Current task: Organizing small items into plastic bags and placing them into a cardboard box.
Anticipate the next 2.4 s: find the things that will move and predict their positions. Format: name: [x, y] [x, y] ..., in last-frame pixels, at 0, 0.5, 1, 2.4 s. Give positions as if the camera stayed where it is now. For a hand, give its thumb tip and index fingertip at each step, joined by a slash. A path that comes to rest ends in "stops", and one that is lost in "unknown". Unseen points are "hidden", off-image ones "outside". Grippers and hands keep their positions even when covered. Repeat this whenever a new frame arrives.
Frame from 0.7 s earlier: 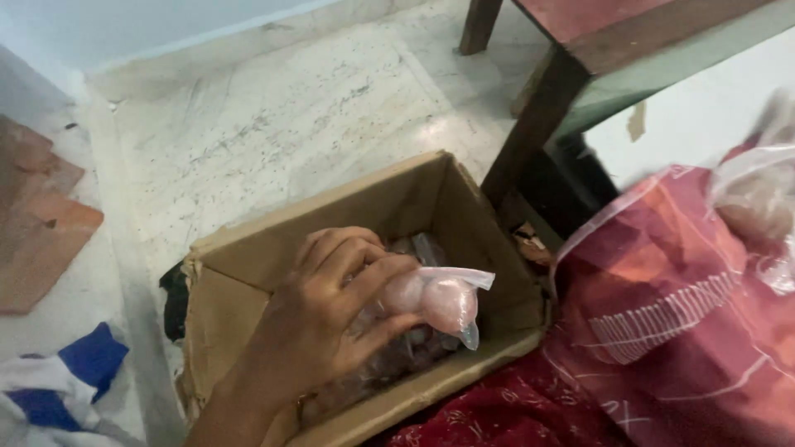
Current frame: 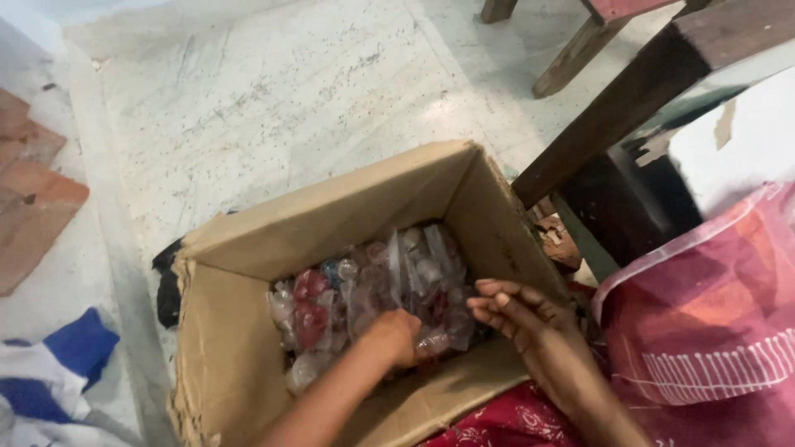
left hand: [421, 354]/[405, 337] [397, 332]/[395, 326] unknown
right hand: [501, 294]/[481, 285] [516, 295]/[495, 290] outside outside

